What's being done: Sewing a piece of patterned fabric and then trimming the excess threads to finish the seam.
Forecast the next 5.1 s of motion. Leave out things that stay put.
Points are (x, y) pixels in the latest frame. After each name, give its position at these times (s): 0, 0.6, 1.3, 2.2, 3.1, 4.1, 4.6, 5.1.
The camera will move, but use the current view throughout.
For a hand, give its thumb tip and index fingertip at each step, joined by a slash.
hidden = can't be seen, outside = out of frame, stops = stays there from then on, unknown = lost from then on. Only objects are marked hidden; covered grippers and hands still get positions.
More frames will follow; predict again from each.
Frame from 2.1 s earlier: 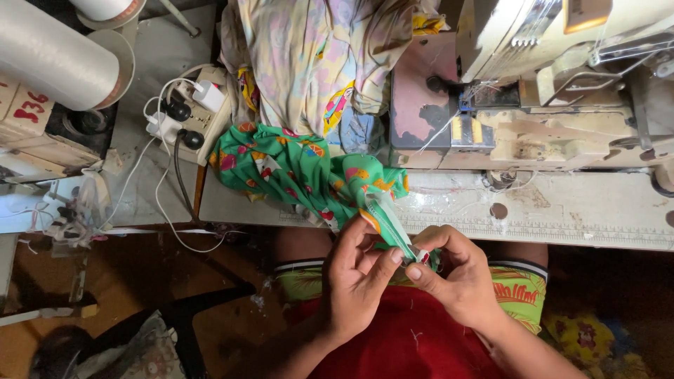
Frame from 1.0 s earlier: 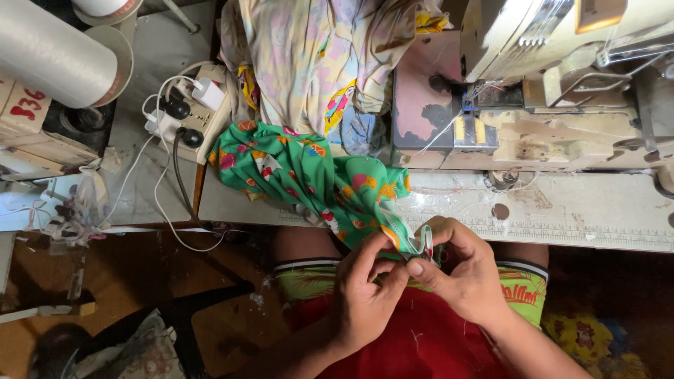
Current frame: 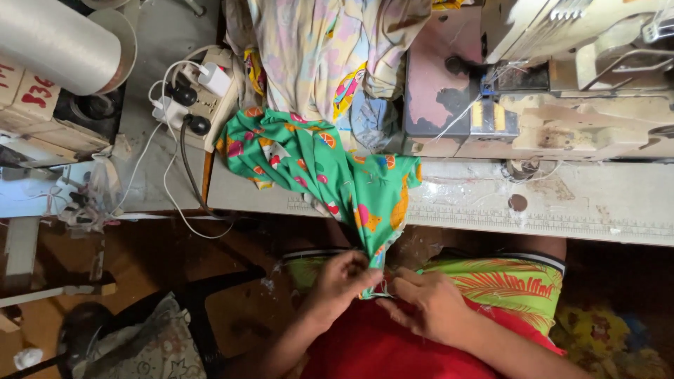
thin green fabric scrap strip: (379, 293) (388, 287) (425, 249) (427, 243) (431, 242) (428, 237) (438, 240) (431, 244)
left hand: (377, 273)/(371, 275) (375, 234)/(353, 253) (391, 232)/(381, 205) (408, 250)/(393, 225) (403, 253)/(393, 241) (413, 257)/(398, 259) (400, 256)/(397, 230) (409, 256)/(403, 233)
right hand: (379, 301)/(399, 298) (385, 296)/(401, 294) (419, 261)/(429, 266) (422, 257)/(428, 259) (419, 266)/(429, 251) (415, 257)/(426, 247) (428, 258)/(439, 251) (422, 261)/(432, 256)

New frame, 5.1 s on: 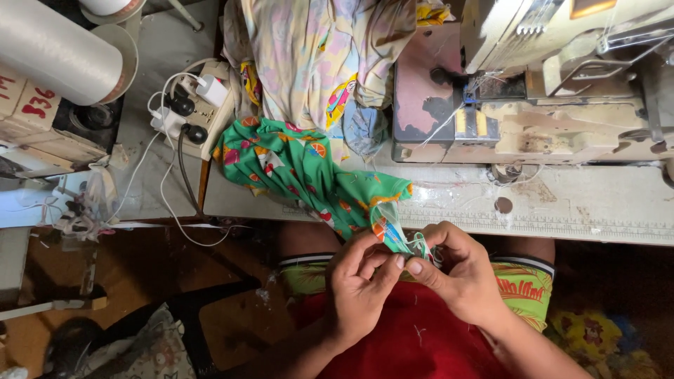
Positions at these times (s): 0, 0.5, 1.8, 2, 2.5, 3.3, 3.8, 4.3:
green patterned fabric garment: (318, 179) (321, 179) (315, 179) (316, 180) (317, 181) (315, 174) (307, 176) (304, 176)
thin green fabric scrap strip: (420, 246) (424, 245) (417, 235) (417, 236) (415, 233) (398, 260) (414, 249) (411, 244)
left hand: (398, 258)/(393, 236) (399, 256)/(391, 228) (399, 260)/(392, 232) (401, 259)/(393, 231) (397, 262)/(397, 239) (365, 196)/(365, 212) (381, 235)/(363, 199) (385, 245)/(364, 210)
right hand: (411, 262)/(421, 258) (416, 263)/(427, 256) (405, 255)/(421, 248) (406, 256)/(419, 247) (408, 245)/(420, 251) (387, 273)/(404, 273) (406, 261)/(417, 261) (400, 263)/(413, 255)

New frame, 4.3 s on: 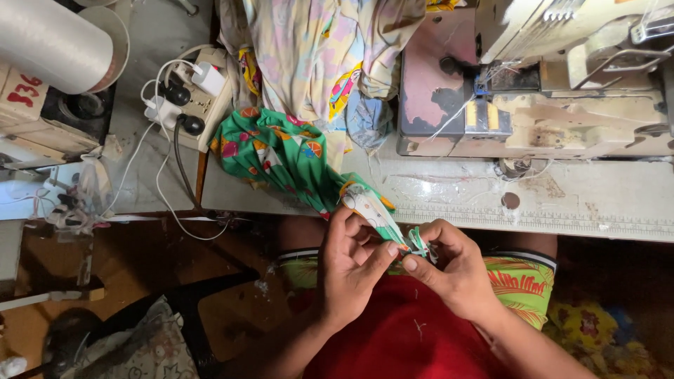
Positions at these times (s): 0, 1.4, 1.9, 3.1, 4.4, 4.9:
thin green fabric scrap strip: (418, 241) (418, 229) (419, 232) (416, 224) (621, 196) (621, 196)
left hand: (393, 243)/(371, 207) (400, 250)/(389, 241) (391, 240)/(385, 227) (403, 244)/(398, 228) (314, 168)/(308, 142) (312, 182)/(313, 183)
right hand: (406, 260)/(419, 253) (410, 243)/(423, 245) (407, 253)/(421, 245) (403, 242)/(419, 240) unknown

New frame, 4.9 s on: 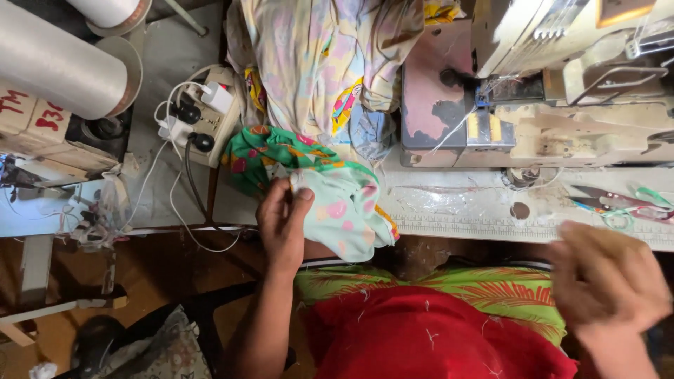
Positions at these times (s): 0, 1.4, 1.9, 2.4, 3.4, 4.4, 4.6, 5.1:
green patterned fabric garment: (321, 192) (393, 348) (404, 364) (444, 359) (403, 183) (405, 188) (404, 188) (402, 168)
left hand: (313, 198)/(315, 198) (368, 323)/(384, 264) (348, 328)/(320, 325) (395, 331)/(392, 304) (453, 92)/(441, 84) (467, 68)/(477, 49) (463, 66)/(469, 50) (451, 16)/(457, 5)
right hand: (566, 235)/(567, 231) outside/(496, 366) outside/(481, 347) (523, 364)/(556, 357) (491, 222)/(489, 237) (466, 221)/(463, 223) (460, 243)/(456, 234) (463, 183)/(458, 178)

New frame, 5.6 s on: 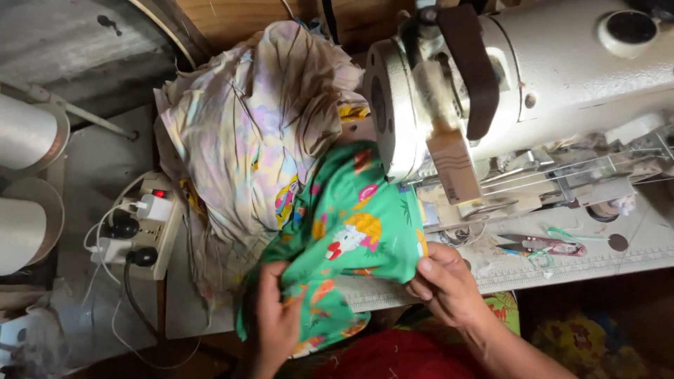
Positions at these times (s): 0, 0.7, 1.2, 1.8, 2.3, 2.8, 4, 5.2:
green patterned fabric garment: (335, 247) (349, 274) (347, 249) (355, 251) (365, 275) (350, 255) (337, 277) (347, 266)
left hand: (307, 294)/(296, 265) (256, 349)/(259, 298) (271, 308)/(271, 269) (277, 309)/(297, 290) (304, 299)/(283, 314) (297, 298)/(291, 263) (253, 317)/(246, 285) (259, 304)/(262, 297)
right hand: (422, 266)/(412, 272) (423, 318)/(420, 308) (410, 262)/(406, 257) (410, 262)/(406, 259) (419, 283)/(416, 287) (416, 267)/(407, 265) (428, 301)/(419, 296) (406, 250)/(407, 255)

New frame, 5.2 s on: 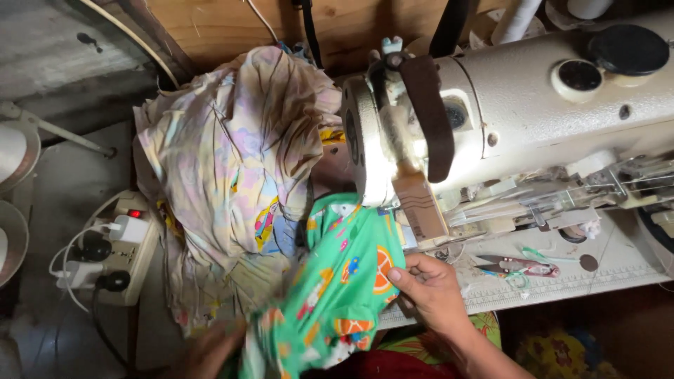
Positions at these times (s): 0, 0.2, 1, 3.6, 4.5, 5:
green patterned fabric garment: (332, 286) (336, 297) (340, 249) (293, 240) (277, 272) (282, 272)
pink-handled thread snips: (518, 266) (518, 266) (518, 266) (518, 266) (521, 253) (360, 241)
right hand: (391, 271)/(392, 275) (399, 290)/(399, 294) (401, 275)/(397, 273) unknown

